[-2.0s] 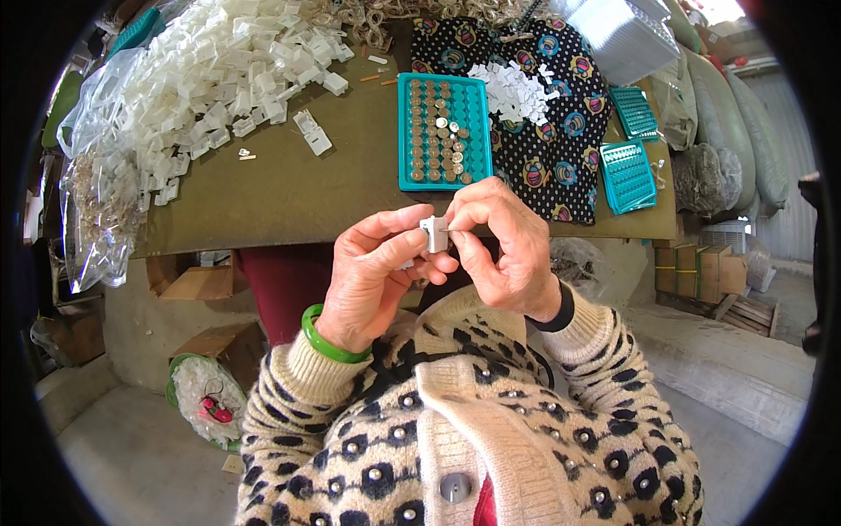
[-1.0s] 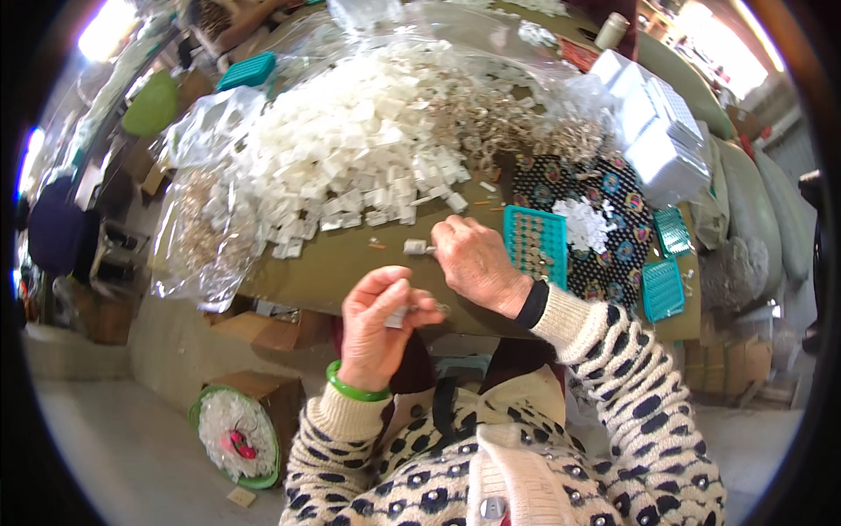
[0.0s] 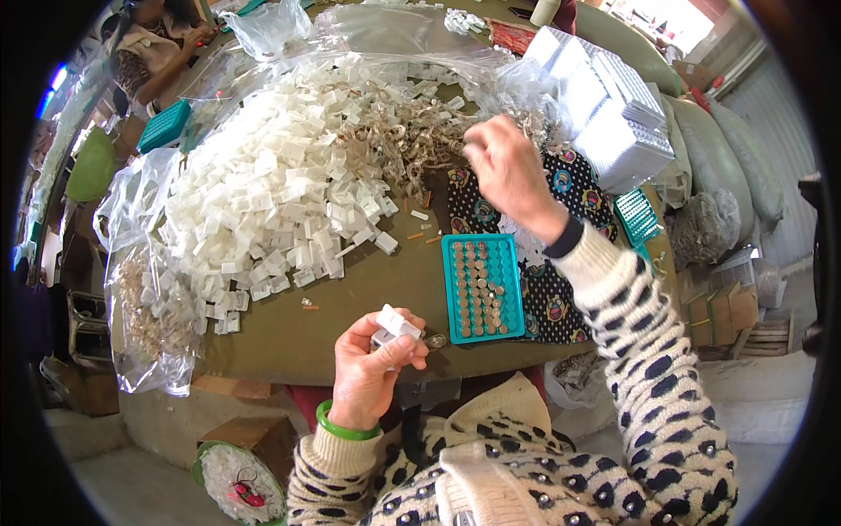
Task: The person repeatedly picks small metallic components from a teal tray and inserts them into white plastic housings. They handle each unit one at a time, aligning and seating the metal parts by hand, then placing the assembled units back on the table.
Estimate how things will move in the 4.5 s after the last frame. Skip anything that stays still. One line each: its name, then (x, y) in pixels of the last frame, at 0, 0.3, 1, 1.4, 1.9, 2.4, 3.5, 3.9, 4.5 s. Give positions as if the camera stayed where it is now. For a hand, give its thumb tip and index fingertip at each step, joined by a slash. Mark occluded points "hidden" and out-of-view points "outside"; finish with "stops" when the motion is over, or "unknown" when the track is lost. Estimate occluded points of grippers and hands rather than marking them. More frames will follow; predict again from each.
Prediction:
closed white plastic housing with wire: (382, 339) (381, 336) (384, 335) (376, 341) (381, 375) (399, 393) (422, 418) (407, 387) (420, 385)
hinged white plastic housing: (397, 323) (393, 317) (383, 317) (370, 326) (383, 366) (418, 392) (411, 387) (429, 373) (449, 367)
coiled LED wire with metal switch: hidden hidden (474, 156) (464, 253) (469, 341) (499, 364) (502, 382) (502, 402) (515, 402)
left hand: (407, 338)/(403, 316) (408, 337)/(403, 315) (406, 323)/(405, 318) (396, 327)/(393, 317) (411, 361)/(401, 350) (441, 381)/(420, 373) (429, 385)/(434, 380) (446, 379)/(433, 348) (449, 385)/(442, 351)
right hand: (468, 146)/(473, 139) (471, 147)/(477, 140) (477, 136)/(483, 139) (471, 237)/(473, 238) (465, 354)/(466, 330) (459, 370)/(459, 362) (470, 390)/(473, 384) (472, 374)/(471, 366) (481, 366)/(484, 363)

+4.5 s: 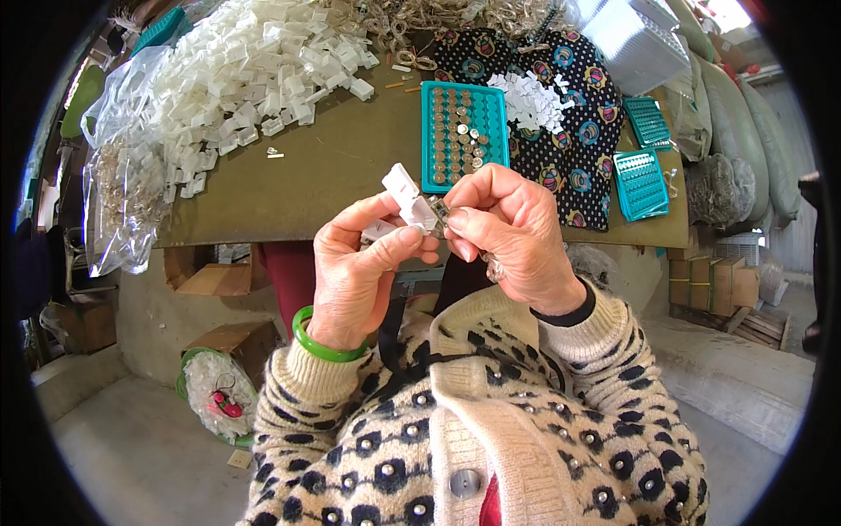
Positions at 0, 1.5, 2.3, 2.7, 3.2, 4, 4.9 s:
closed white plastic housing with wire: (377, 231) (375, 217) (379, 255) (382, 260) (386, 255) (390, 228) (394, 229)
hinged white plastic housing: (409, 199) (409, 185) (393, 198) (409, 207) (414, 208) (431, 189) (432, 196)
coiled LED wire with metal switch: (493, 266) hidden (449, 265) (432, 274) (415, 274) (421, 267) (423, 274)
left hand: (412, 233)/(407, 194) (416, 205)/(407, 192) (396, 212)/(399, 187) (403, 224)/(406, 211) (405, 223)/(412, 206) (431, 222)/(429, 192) (434, 227)/(435, 207)
right hand: (451, 211)/(456, 210) (446, 217)/(446, 208) (454, 217)/(456, 205) (485, 144)/(486, 138) (478, 151)/(475, 146) (453, 211)/(448, 200) (457, 229)/(452, 213)

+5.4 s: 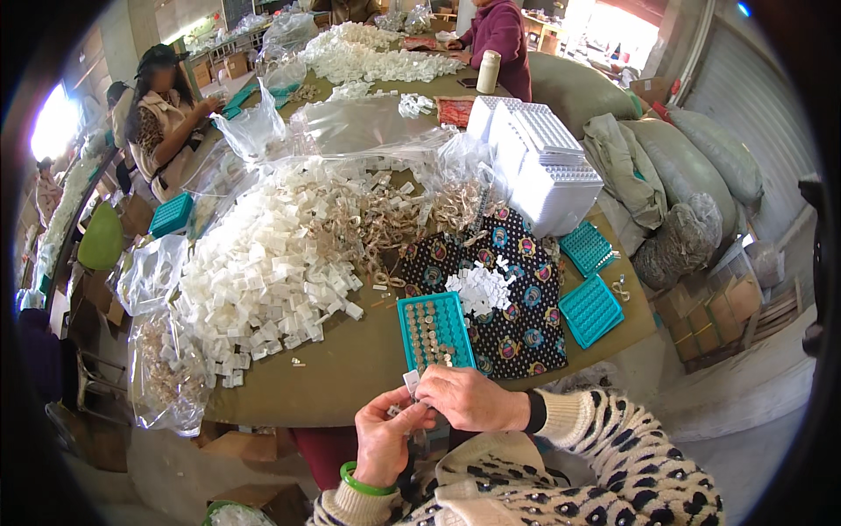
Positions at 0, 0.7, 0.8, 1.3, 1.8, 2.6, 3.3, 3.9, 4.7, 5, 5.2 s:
closed white plastic housing with wire: (395, 411) (392, 410) (390, 412) (402, 431) (401, 429) (391, 411) (404, 417) (407, 425) (423, 451) (409, 435) (408, 430)
hinged white plastic housing: (413, 384) (414, 386) (409, 391) (412, 383) (410, 380) (415, 381) (431, 393) (437, 410) (435, 419) (429, 411) (429, 409)
coiled LED wire with metal switch: (419, 441) (419, 435) (426, 425) (437, 424) (434, 420) (431, 429) (441, 437) (445, 441) (446, 451) (445, 442) (442, 437)
silver button cell: hidden hidden hidden hidden (438, 377) (420, 391) hidden hidden hidden hidden hidden
left hand: (421, 406)/(418, 388) (417, 402)/(415, 390) (411, 401)/(410, 393) (408, 399)/(417, 378) (409, 398)/(413, 376) (411, 405)/(411, 387) (422, 411)/(420, 396) (426, 421)/(423, 408) (423, 424)/(425, 412) (418, 419)/(409, 409) (417, 416)/(413, 402)
right hand: (430, 407)/(424, 399) (436, 392)/(429, 390) (453, 356)/(450, 352) (458, 349)/(451, 338) (447, 377)/(443, 371) (428, 389)/(425, 386) (435, 389)/(420, 362) (444, 394)/(439, 390) (431, 426)/(419, 407) (462, 383)/(454, 368) (477, 317)/(475, 313)

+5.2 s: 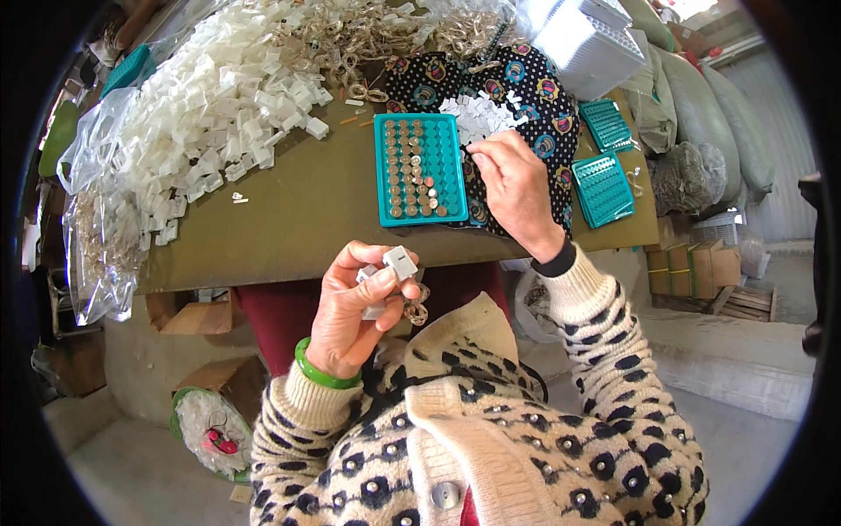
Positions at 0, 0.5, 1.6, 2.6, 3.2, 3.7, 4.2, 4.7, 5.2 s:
hinged white plastic housing: (401, 263) (404, 258) (413, 267) (412, 268) (421, 281) (450, 290) (491, 293) (143, 295) hidden
coiled LED wire with metal switch: (415, 305) (416, 300) (422, 310) (419, 312) (429, 319) (449, 328) hidden hidden hidden
small white plastic tab: hidden (473, 164) (434, 261) (423, 261) hidden hidden hidden hidden hidden
left hand: (384, 272)/(381, 252) (382, 261)/(387, 243) (390, 266)/(395, 250) (387, 268)/(393, 250) (401, 275)/(404, 260) (436, 285)/(437, 278) (481, 283)/(479, 276) (178, 256)/(163, 254) (107, 225)/(100, 214)
right hand: (476, 155)/(473, 149) (482, 161)/(487, 161) (445, 260)/(448, 254) (430, 259)/(437, 256) (441, 272)/(448, 271) (463, 282)/(468, 285) (507, 280)/(511, 282) (497, 310)/(501, 309) (448, 277)/(451, 275)

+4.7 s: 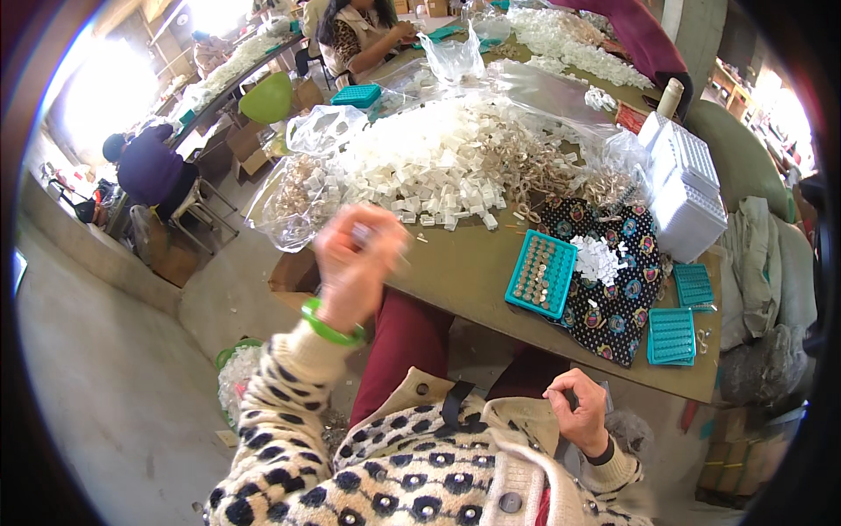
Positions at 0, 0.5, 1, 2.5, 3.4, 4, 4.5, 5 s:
coiled LED wire with metal switch: hidden hidden hidden (525, 297) (507, 311) (496, 314) (514, 309) (498, 319)
left hand: (395, 233)/(390, 226) (325, 188)/(324, 179) (470, 271)/(464, 285) (495, 293)/(500, 284) (489, 306)/(490, 312) (485, 303)/(495, 311) (433, 229)/(432, 220) (429, 238)/(431, 232)
right hand: (552, 392)/(555, 390) (530, 345)/(533, 344) (528, 214)/(533, 212) (515, 300)/(518, 286) (518, 322)/(519, 314) (506, 318)/(506, 311) (517, 317)/(520, 311) (504, 325)/(505, 321)

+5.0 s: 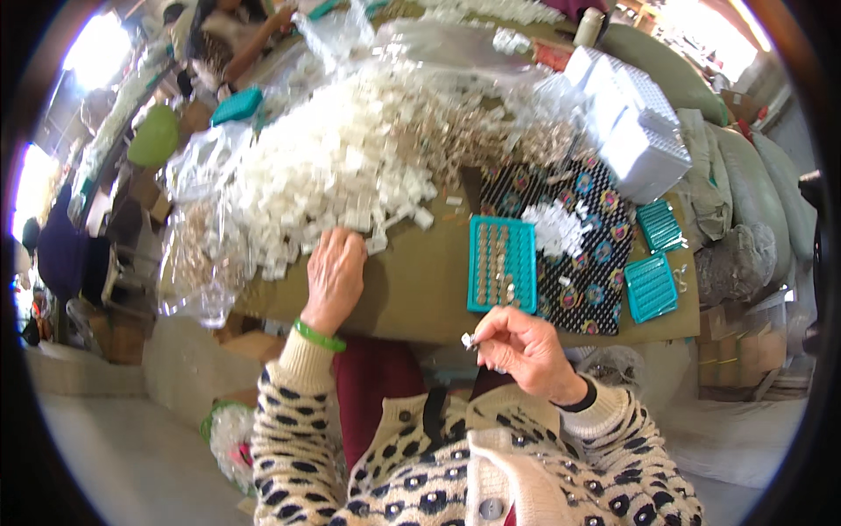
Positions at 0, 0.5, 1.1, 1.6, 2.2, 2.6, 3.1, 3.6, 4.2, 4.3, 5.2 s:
coiled LED wire with metal switch: (470, 342) (466, 310) (482, 314) (476, 322) (470, 320) (468, 318) (470, 321) (455, 330) (457, 348) (453, 345) (456, 324)
hinged white plastic housing: hidden (443, 285) (455, 306) (464, 312) (457, 310) (456, 304) (459, 316) (441, 319) (456, 338) (453, 338) (452, 311)
left hand: (358, 255)/(359, 249) (435, 304)/(441, 279) (450, 332)/(456, 301) (466, 339)/(458, 316) (466, 336)/(456, 322) (459, 329)/(452, 311) (459, 324)/(449, 318) (442, 330)/(435, 300) (455, 352)/(463, 336) (454, 350)/(461, 333) (453, 332)/(456, 307)
right hand: (479, 348)/(479, 342) (478, 315)/(477, 313) (495, 315)/(500, 315) (488, 320)/(488, 319) (481, 327)/(482, 324) (481, 335)/(485, 328) (485, 324)/(486, 325) (467, 333)/(471, 341) (505, 218)/(511, 221) (503, 222)/(509, 224) (514, 250)/(517, 247)

